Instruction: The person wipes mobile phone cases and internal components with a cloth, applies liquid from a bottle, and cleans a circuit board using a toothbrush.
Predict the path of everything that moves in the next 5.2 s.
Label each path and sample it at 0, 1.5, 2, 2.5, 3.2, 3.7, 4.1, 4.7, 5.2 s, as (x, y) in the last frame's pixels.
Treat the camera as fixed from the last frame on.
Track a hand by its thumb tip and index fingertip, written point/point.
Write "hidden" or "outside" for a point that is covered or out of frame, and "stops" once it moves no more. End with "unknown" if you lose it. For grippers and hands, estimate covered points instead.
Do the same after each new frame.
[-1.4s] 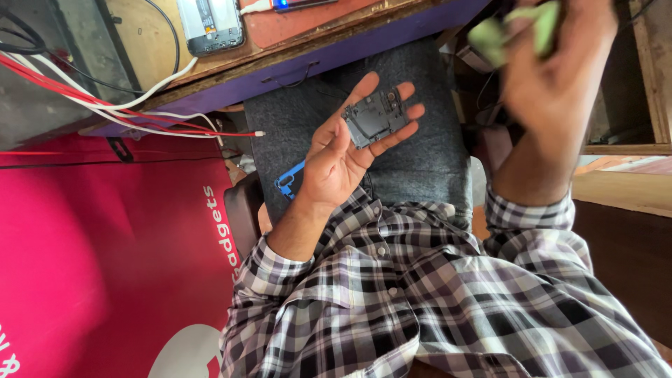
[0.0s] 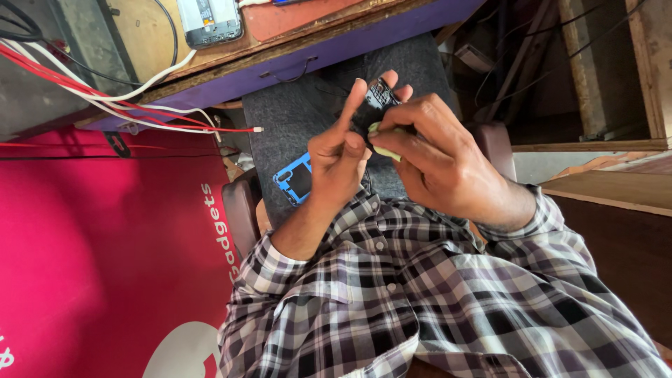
black phone board cover: (376, 105) (389, 147) (385, 137) (383, 137) (357, 136) (349, 148) (340, 146) (346, 142) (350, 144)
light green cloth: (383, 142) (404, 142) (421, 128) (405, 132) (435, 121) (422, 117) (404, 134) (411, 137) (420, 139)
left hand: (356, 146)/(366, 89) (376, 165)/(400, 115) (362, 167)/(388, 106) (379, 174)/(389, 107) (357, 129)/(386, 113) (387, 138)/(386, 127) (379, 138)/(378, 127) (386, 134)/(384, 124) (389, 135)/(392, 130)
right hand: (400, 148)/(377, 139) (386, 125)/(398, 127) (409, 109)/(421, 109) (414, 126)/(407, 122) (411, 107)/(418, 98) (449, 67)/(442, 77) (413, 123)/(416, 113) (400, 138)/(402, 117) (412, 135)/(401, 123)

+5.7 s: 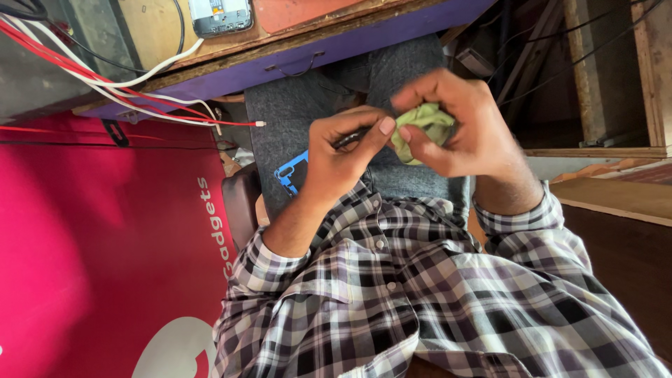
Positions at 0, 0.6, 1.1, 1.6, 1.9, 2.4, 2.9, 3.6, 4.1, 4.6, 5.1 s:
black phone board cover: (352, 138) (352, 136) (342, 134) (361, 126) (363, 129) (364, 130) (370, 132) (366, 129) (355, 108) (347, 94) (350, 96)
light green cloth: (422, 129) (429, 127) (423, 114) (432, 139) (417, 133) (411, 142) (419, 141) (532, 60) (549, 37) (566, 12) (489, 105)
stained plastic squeeze bottle: hidden hidden hidden hidden hidden hidden hidden hidden hidden (524, 20) (458, 113)
left hand: (390, 124)/(397, 125) (387, 122)/(397, 118) (372, 114)/(389, 111) (363, 119)/(354, 107) (374, 127)/(360, 112) (377, 127)/(364, 113) (381, 132)/(368, 120) (374, 130)/(362, 115) (361, 111)/(347, 88) (349, 101)/(350, 70) (352, 104)/(352, 70)
right hand: (408, 131)/(404, 107) (409, 132)/(403, 116) (402, 115)/(408, 100) (401, 126)/(416, 116) (393, 118)/(410, 112) (390, 116)/(399, 113) (394, 115)/(405, 115) (518, 36)/(531, 29) unknown

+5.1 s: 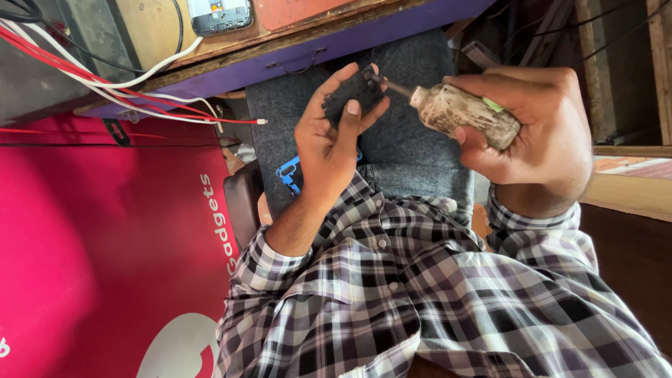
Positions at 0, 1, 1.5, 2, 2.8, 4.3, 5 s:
black phone board cover: (352, 96) (354, 96) (355, 96) (359, 99) (378, 103) (400, 118) (402, 118)
light green cloth: (494, 105) hidden hidden hidden (421, 112) (443, 143) (433, 104)

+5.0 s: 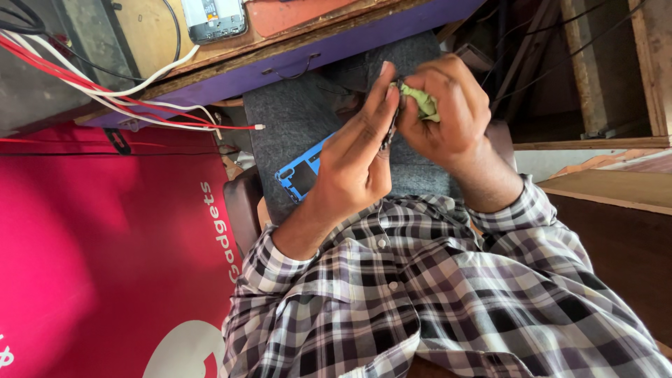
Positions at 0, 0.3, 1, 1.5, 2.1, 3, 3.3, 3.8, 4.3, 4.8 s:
black phone board cover: (392, 118) (402, 111) (386, 96) (383, 104) (390, 112) (374, 114) (370, 107) (386, 121) (390, 121) (389, 126)
light green cloth: (422, 103) (451, 140) (458, 77) (431, 114) (449, 123) (409, 101) (405, 96) (421, 113) (404, 93) (420, 116)
left hand: (381, 130)/(390, 84) (387, 123)/(417, 103) (370, 115)/(382, 85) (370, 116)/(393, 96) (383, 119)/(396, 105) (377, 128)/(374, 85) (366, 124)/(358, 81) (379, 132)/(381, 89) (381, 131)/(385, 93) (378, 134)/(386, 93)
right hand: (407, 83)/(414, 76) (424, 93)/(416, 95) (434, 64)/(444, 55) (415, 102)/(417, 96) (424, 118)/(429, 106) (390, 104)/(387, 99) (396, 107)/(398, 103) (394, 101)/(409, 90) (401, 96)/(409, 98) (399, 104)/(408, 102)

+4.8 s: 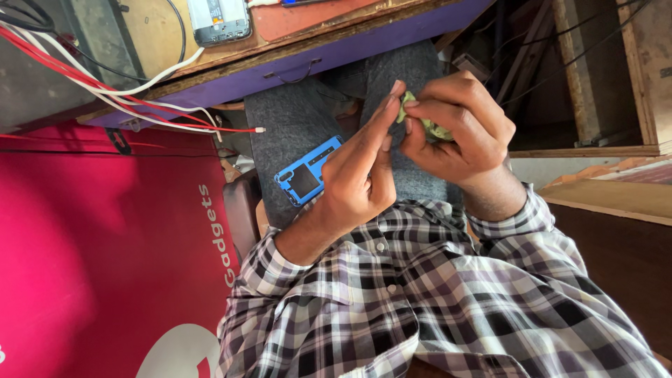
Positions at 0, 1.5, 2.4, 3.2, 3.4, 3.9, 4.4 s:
black phone board cover: (393, 128) (378, 129) (400, 122) (387, 111) (390, 118) (379, 114) (394, 125)
light green cloth: (424, 119) (430, 134) (425, 134) (417, 127) (417, 128) (416, 106) (430, 117)
left hand: (381, 136)/(391, 96) (374, 135)/(377, 99) (379, 133)/(395, 101) (385, 132)/(385, 91) (388, 132)/(389, 93) (384, 132)/(381, 90) (392, 137)/(393, 97)
right hand: (403, 107)/(412, 105) (401, 136)/(423, 109) (408, 109)/(419, 105) (394, 108)/(406, 104) (398, 106)/(410, 101) (399, 109)/(406, 96) (407, 102)/(419, 95)

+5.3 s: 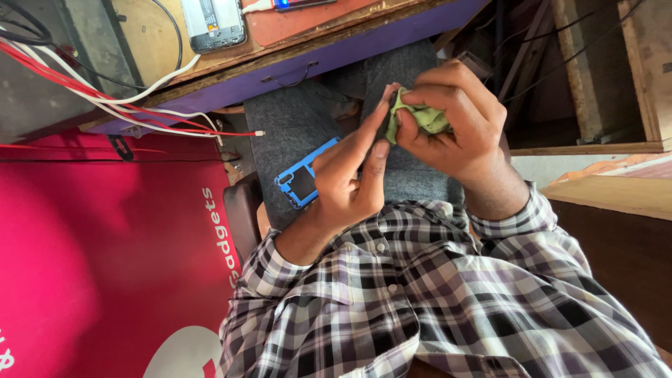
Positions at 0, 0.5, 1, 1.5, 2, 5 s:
black phone board cover: (382, 126) (377, 119) (377, 124) (377, 129) (353, 120) hidden
light green cloth: (420, 118) (414, 118) (416, 120) (411, 122) (412, 111) outside
left hand: (383, 141)/(381, 103) (371, 137)/(368, 99) (374, 141)/(373, 101) (378, 140)/(379, 102) (344, 132)/(340, 98) (280, 94)/(267, 54)

